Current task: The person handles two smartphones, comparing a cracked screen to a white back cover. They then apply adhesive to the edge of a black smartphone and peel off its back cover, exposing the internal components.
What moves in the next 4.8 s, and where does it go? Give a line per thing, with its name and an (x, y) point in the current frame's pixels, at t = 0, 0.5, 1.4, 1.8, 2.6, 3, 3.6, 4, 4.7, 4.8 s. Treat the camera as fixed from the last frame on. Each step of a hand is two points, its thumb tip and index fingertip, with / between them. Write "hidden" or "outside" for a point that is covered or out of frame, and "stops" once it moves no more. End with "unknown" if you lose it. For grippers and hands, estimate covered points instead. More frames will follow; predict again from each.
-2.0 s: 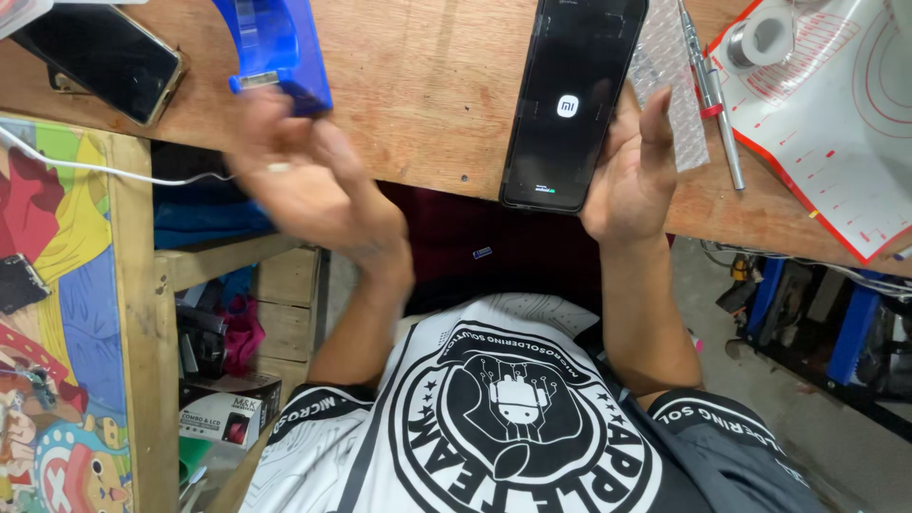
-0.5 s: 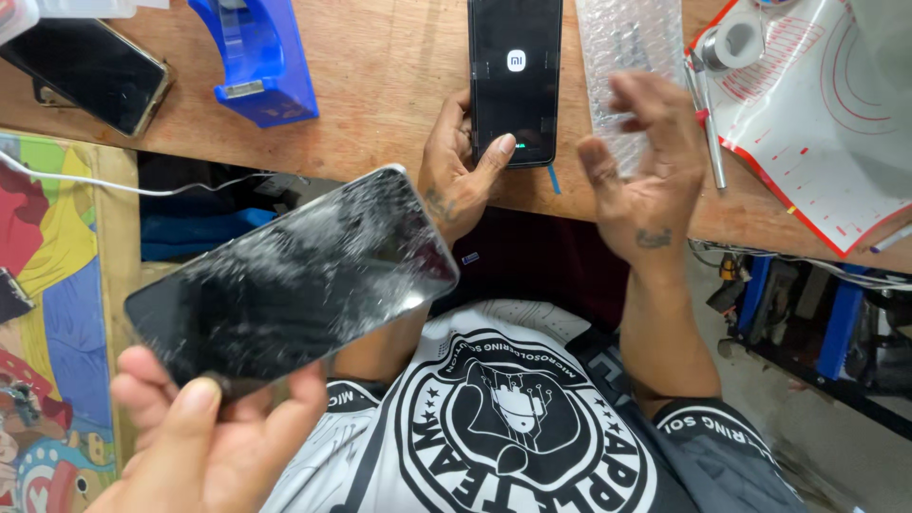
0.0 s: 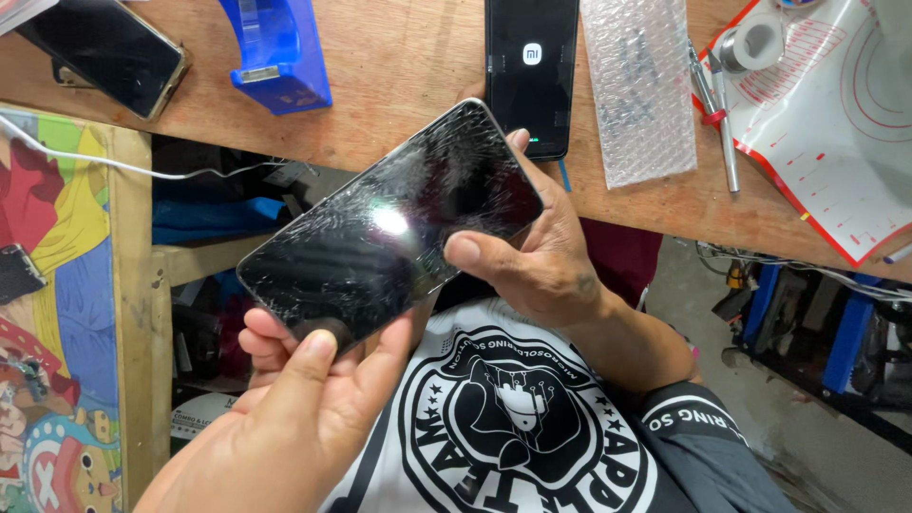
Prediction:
black Xiaomi smartphone: (532, 53) (521, 45) (526, 43) (535, 44) (544, 39) (529, 31) stops
white smartphone with cracked screen: (390, 231) (679, 127) (689, 120) (666, 135) (665, 138) (741, 134) (700, 140) (599, 155) (535, 184) (531, 180)
left hand: (297, 361)/(364, 325) (512, 138)/(506, 78) (511, 125)/(502, 81) (514, 120)/(507, 74) (527, 135)/(484, 57) (506, 168)/(480, 106) (629, 269)/(601, 160) (497, 187)/(495, 128) (519, 136)/(509, 89) (529, 131)/(510, 80)
right hand: (470, 247)/(445, 151) (695, 137)/(644, 73) (715, 107)/(621, 79) (748, 105)/(586, 95) (769, 108)/(592, 79) (843, 139)/(704, 71) (789, 169)/(696, 64) (697, 220)/(658, 118) (591, 202)/(537, 191) (583, 186)/(522, 181)

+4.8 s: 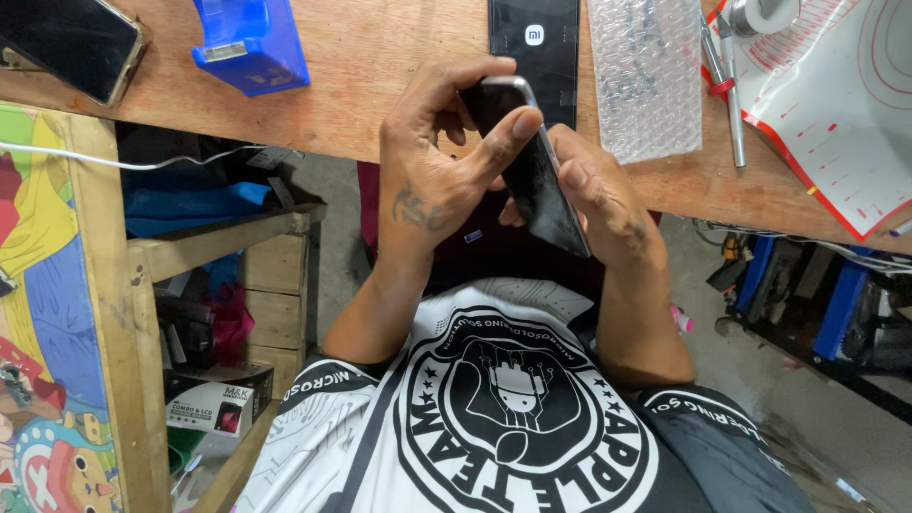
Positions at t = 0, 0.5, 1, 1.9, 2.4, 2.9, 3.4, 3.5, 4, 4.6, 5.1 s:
white smartphone with cracked screen: (530, 167) (539, 145) (538, 149) (555, 123) (572, 109) (557, 115) (558, 110) stops
left hand: (528, 121)/(508, 69) (487, 117)/(481, 53) (488, 109)/(474, 48) (482, 130)/(495, 85) (505, 239)/(494, 124) (508, 214)/(500, 132) (503, 202)/(502, 127) (507, 213)/(502, 124) (569, 229)/(496, 110) (543, 242)/(492, 116) (508, 251)/(492, 118)
right hand: (583, 174)/(521, 167) (606, 135)/(511, 124) (602, 129)/(511, 135) (618, 111)/(519, 112) (639, 102)/(531, 113) (623, 108)/(525, 118) (625, 103)/(530, 111) (632, 101)/(533, 111) (628, 105)/(557, 98) (626, 105)/(532, 103) (629, 103)/(537, 108)

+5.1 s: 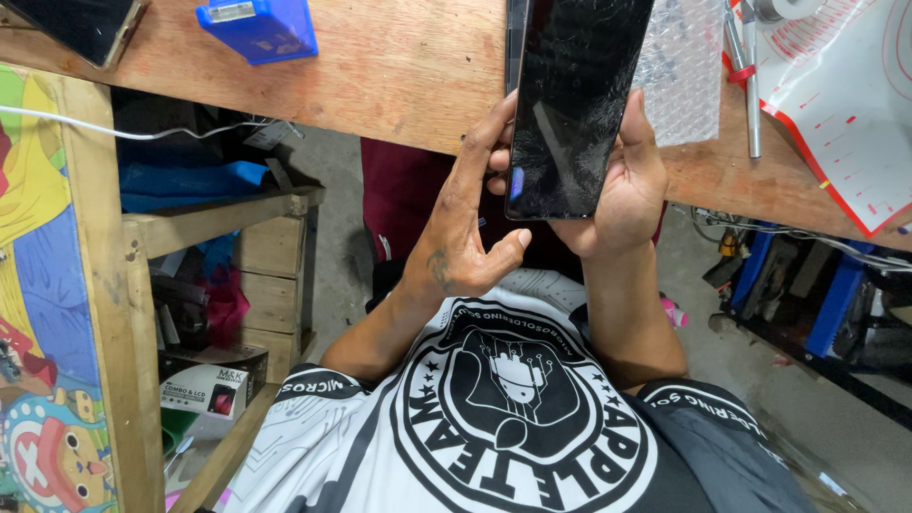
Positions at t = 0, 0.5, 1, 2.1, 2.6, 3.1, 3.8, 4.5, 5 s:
white smartphone with cracked screen: (576, 97) (572, 101) (579, 111) (551, 129) (529, 149) (521, 152) (561, 126) (556, 128) (543, 133)
left hand: (514, 242)/(505, 105) (515, 234)/(498, 110) (530, 228)/(513, 106) (511, 189)/(501, 135) (539, 232)/(503, 149) (547, 225)/(504, 140) (502, 195)/(492, 159) (490, 193)/(485, 159) (493, 162)/(452, 114)
right hand: (645, 95)/(551, 97) (642, 99)/(540, 95) (646, 106)/(538, 110) (611, 108)/(561, 102) (568, 120)/(541, 116) (552, 191)/(501, 126) (646, 123)/(510, 131) (636, 117)/(499, 136) (626, 128)/(497, 144)

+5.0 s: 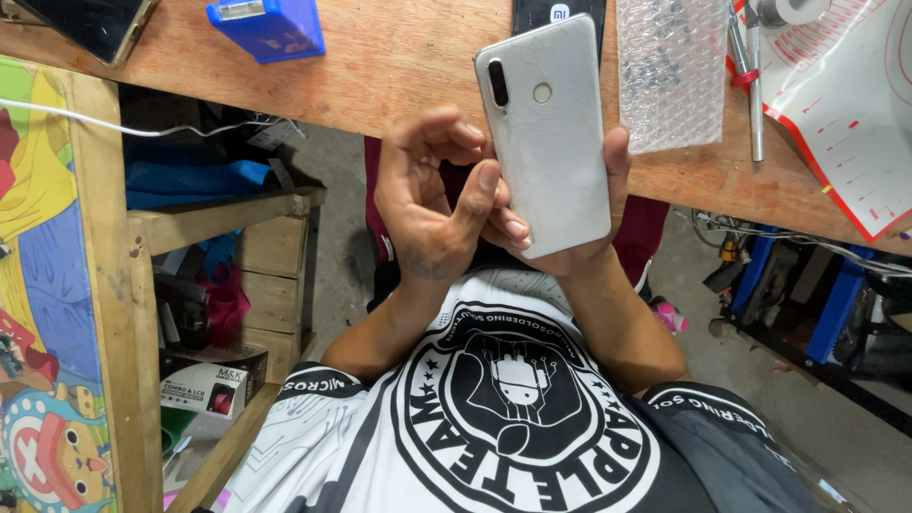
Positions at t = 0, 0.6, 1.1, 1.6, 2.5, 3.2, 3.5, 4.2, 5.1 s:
white smartphone with cracked screen: (549, 138) (533, 148) (534, 151) (532, 149) (532, 150) (529, 153) (534, 153) (509, 152) (452, 108)
left hand: (499, 165)/(458, 117) (483, 76)/(472, 67) (438, 67)/(470, 61) (439, 85)/(448, 57) (490, 132)/(467, 65) (478, 146)/(473, 79) (480, 157)/(471, 73) (462, 136)/(446, 43) (409, 141)/(429, 88)
right hand: (631, 135)/(503, 148) (612, 138)/(480, 160) (610, 129)/(483, 163) (609, 124)/(482, 152) (614, 142)/(491, 139) (612, 144)/(489, 149) (614, 135)/(491, 149) (583, 144)/(477, 138) (502, 195)/(538, 105)

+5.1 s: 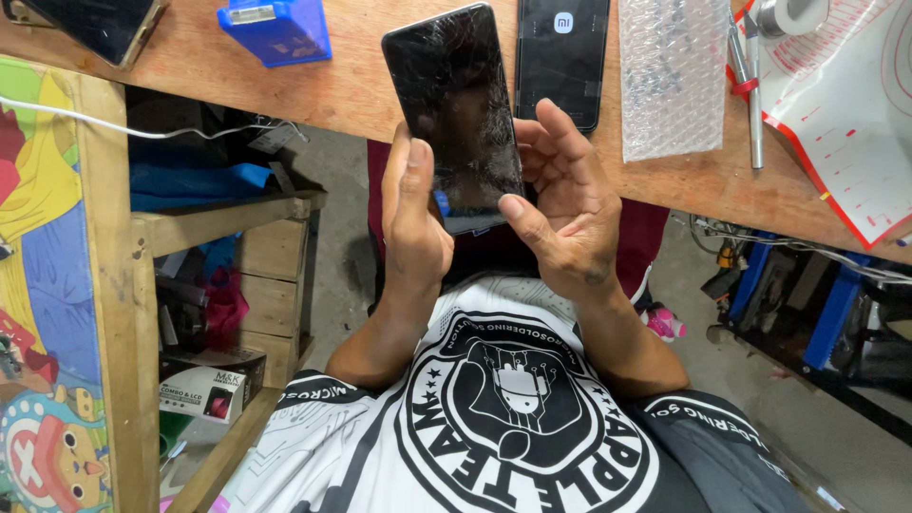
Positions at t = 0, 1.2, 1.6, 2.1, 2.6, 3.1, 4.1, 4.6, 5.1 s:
left hand: (414, 148)/(434, 97) (402, 145)/(421, 94) (419, 156)/(424, 102) (476, 156)/(446, 101) (490, 156)/(461, 108) (476, 149)/(443, 107) (490, 154)/(455, 110) (493, 151)/(456, 97) (509, 158)/(460, 110)
right hand: (506, 203)/(542, 116) (524, 196)/(538, 138) (521, 192)/(535, 138) (515, 194)/(529, 136) (517, 197)/(537, 134) (523, 184)/(538, 129) (518, 191)/(532, 130) (519, 186)/(539, 121) (514, 188)/(535, 120)

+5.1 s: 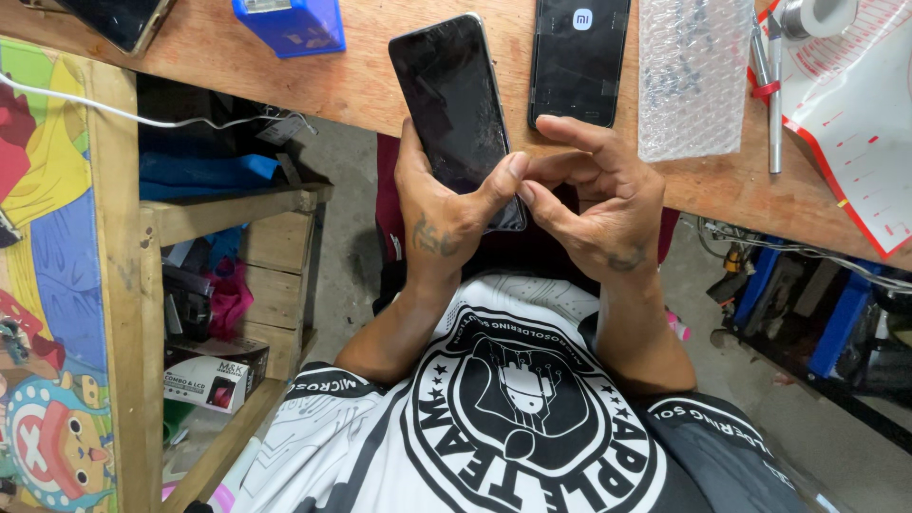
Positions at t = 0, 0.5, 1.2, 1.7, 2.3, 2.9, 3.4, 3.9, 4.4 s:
white smartphone with cracked screen: (459, 124) (436, 114) (451, 114) (461, 100) (464, 74) (480, 97) (472, 111) (466, 120) (431, 97)
left hand: (521, 157)/(473, 106) (502, 145)/(448, 106) (468, 133)/(462, 82) (409, 139)/(437, 83) (385, 127)/(426, 79) (393, 131)/(445, 83) (397, 127)/(432, 79) (413, 145)/(423, 101) (392, 103)/(403, 55)
right hand: (524, 187)/(548, 119) (520, 196)/(538, 126) (517, 206)/(537, 141) (518, 183)/(536, 120) (468, 273)/(460, 174) (478, 279)/(487, 152) (511, 182)/(543, 120) (480, 198)/(530, 107) (539, 144)/(578, 103)

